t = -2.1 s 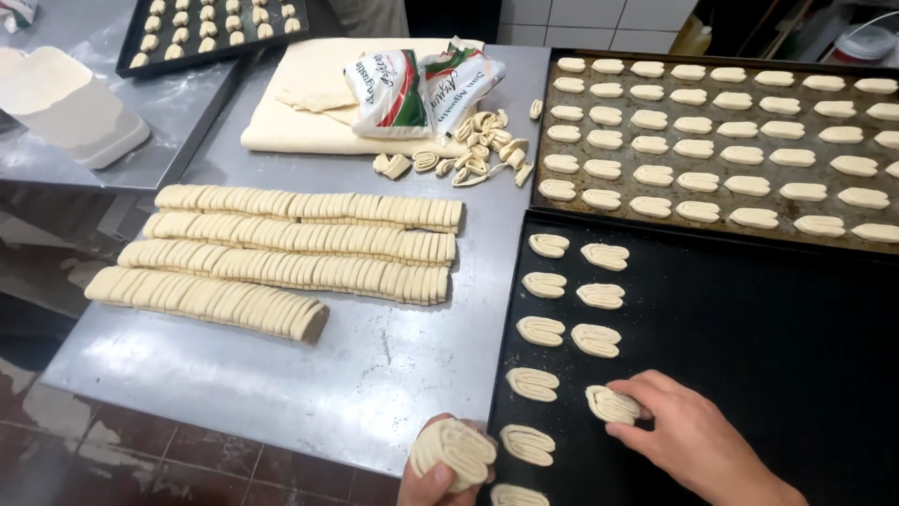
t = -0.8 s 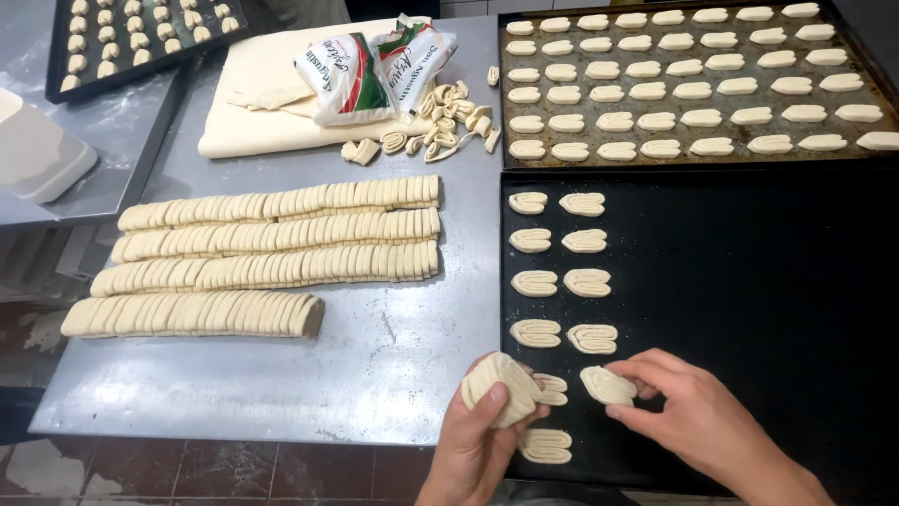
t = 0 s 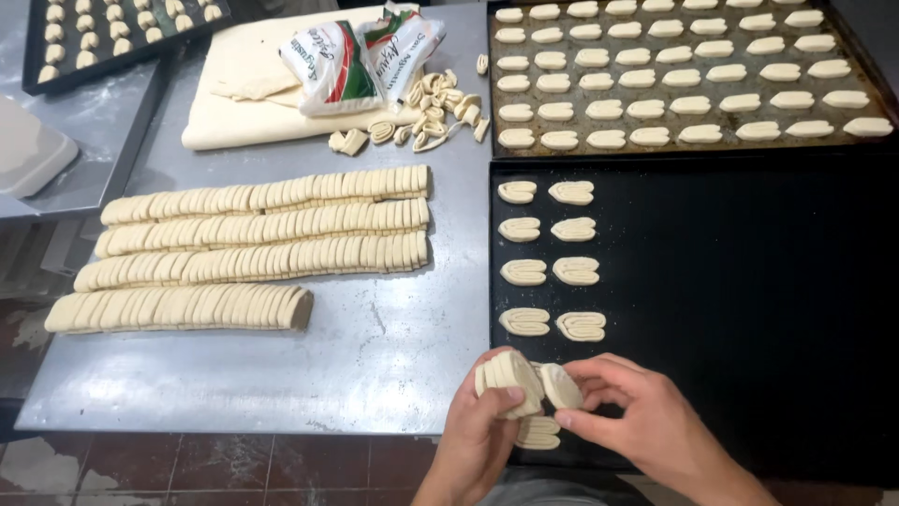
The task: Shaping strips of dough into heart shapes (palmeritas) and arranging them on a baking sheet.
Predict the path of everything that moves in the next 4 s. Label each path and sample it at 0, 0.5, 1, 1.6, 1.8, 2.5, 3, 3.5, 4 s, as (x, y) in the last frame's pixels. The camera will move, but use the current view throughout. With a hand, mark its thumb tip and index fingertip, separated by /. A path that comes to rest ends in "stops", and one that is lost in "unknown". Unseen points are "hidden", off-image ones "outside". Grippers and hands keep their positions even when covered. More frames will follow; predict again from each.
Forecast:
stack of dough slices: (508, 382) (439, 379) (442, 384) (444, 387) (453, 383) (463, 385) (460, 387) (457, 394) (444, 405)
heart-shaped dough piece: (560, 387) (605, 440) (604, 432) stops
left hand: (515, 399)/(518, 355) (438, 384)/(444, 348) (440, 389)/(444, 351) (442, 392)/(443, 355) (450, 390)/(451, 351) (460, 392)/(463, 353) (457, 391)/(462, 352) (451, 397)/(453, 360) (441, 405)/(440, 371)
right hand: (567, 428)/(561, 389) (619, 458)/(608, 423) (607, 382)/(604, 344) (602, 395)/(590, 356) (602, 398)/(589, 365) (613, 457)/(599, 419) (602, 400)/(594, 364) (607, 216)/(604, 192) (584, 200)/(581, 177)

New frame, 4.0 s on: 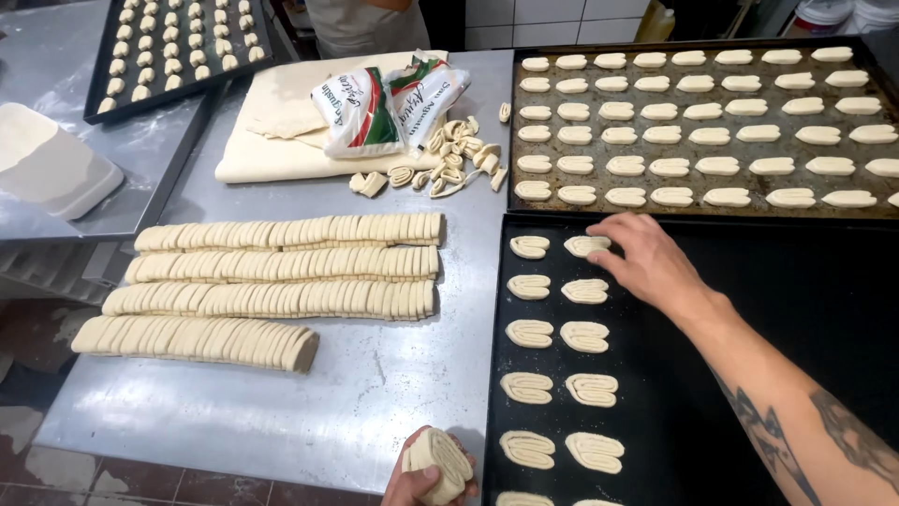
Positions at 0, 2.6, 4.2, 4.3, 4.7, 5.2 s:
stack of dough slices: (437, 465) hidden hidden (496, 434) (560, 411) (539, 410)

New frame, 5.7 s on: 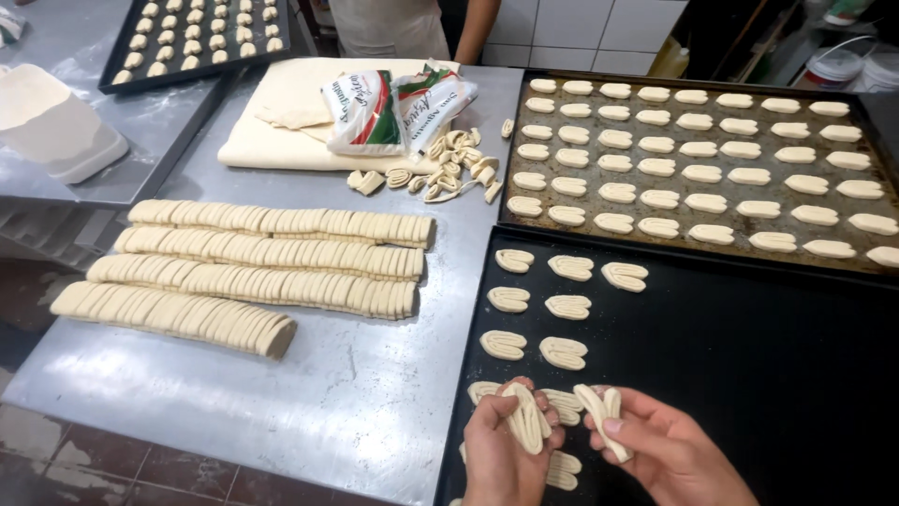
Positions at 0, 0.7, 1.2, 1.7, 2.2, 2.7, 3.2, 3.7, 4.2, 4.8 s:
stack of dough slices: (525, 417) (436, 460) (442, 465) (448, 467) (440, 477) (442, 476) (435, 484) (439, 481) (435, 487) (429, 489)
heart-shaped dough piece: (604, 419) (684, 407) (682, 431) (681, 451) (668, 429) (671, 449) (661, 442) (658, 435) (653, 426) (627, 329)
left hand: (509, 402)/(525, 381) (421, 450)/(442, 427) (427, 447)/(448, 428) (435, 449)/(457, 426) (424, 459)/(447, 433) (426, 459)/(448, 432) (418, 466)/(440, 438) (423, 466)/(443, 438) (420, 472)/(439, 441) (389, 451)/(433, 449)
right hand: (614, 427)/(588, 400) (706, 428)/(703, 403) (710, 458)/(696, 430) (706, 465)/(678, 444) (677, 425)/(672, 407) (691, 459)/(680, 442) (700, 441)/(688, 425) (676, 474)/(670, 449) (647, 452)/(656, 402) (630, 348)/(629, 320)

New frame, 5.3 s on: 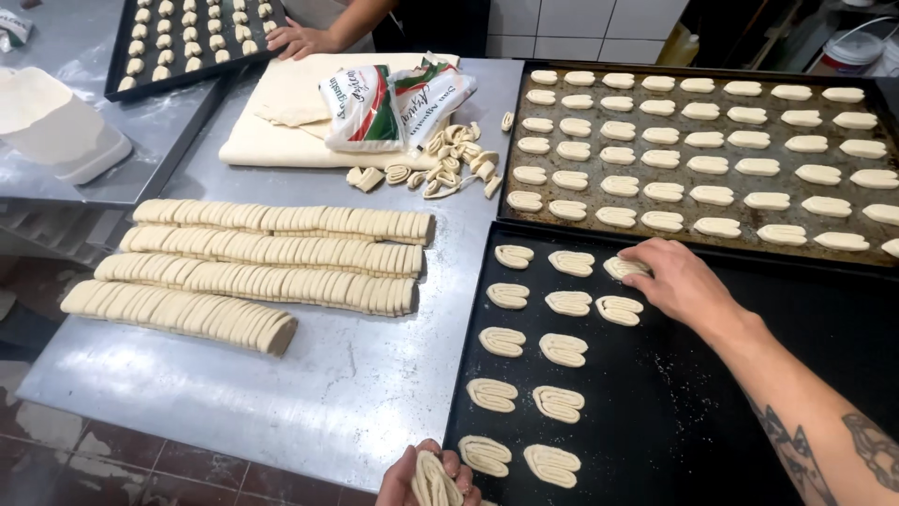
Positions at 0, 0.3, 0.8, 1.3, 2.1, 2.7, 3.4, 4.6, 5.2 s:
stack of dough slices: (435, 481) (460, 449) (522, 429) (532, 426) (533, 400) (511, 408) (476, 438) (474, 469) (609, 434)
heart-shaped dough piece: hidden hidden hidden hidden (576, 407) (644, 445) (644, 464) (619, 358) (622, 359)
left hand: (409, 450)/(438, 444) (424, 413)/(462, 412) (490, 395)/(534, 389) (489, 395)/(525, 396) (551, 409)/(530, 375) (530, 417)/(507, 379) (493, 450)/(474, 409) (433, 421)/(483, 411) (571, 391)/(614, 381)
right hand: (631, 280)/(627, 258) (586, 343)/(584, 315) (521, 464)/(527, 410) (536, 456)/(541, 419) (588, 427)/(577, 403) (651, 465)/(641, 444) (667, 500)/(653, 477) (623, 384)/(626, 347) (608, 478)/(622, 427)

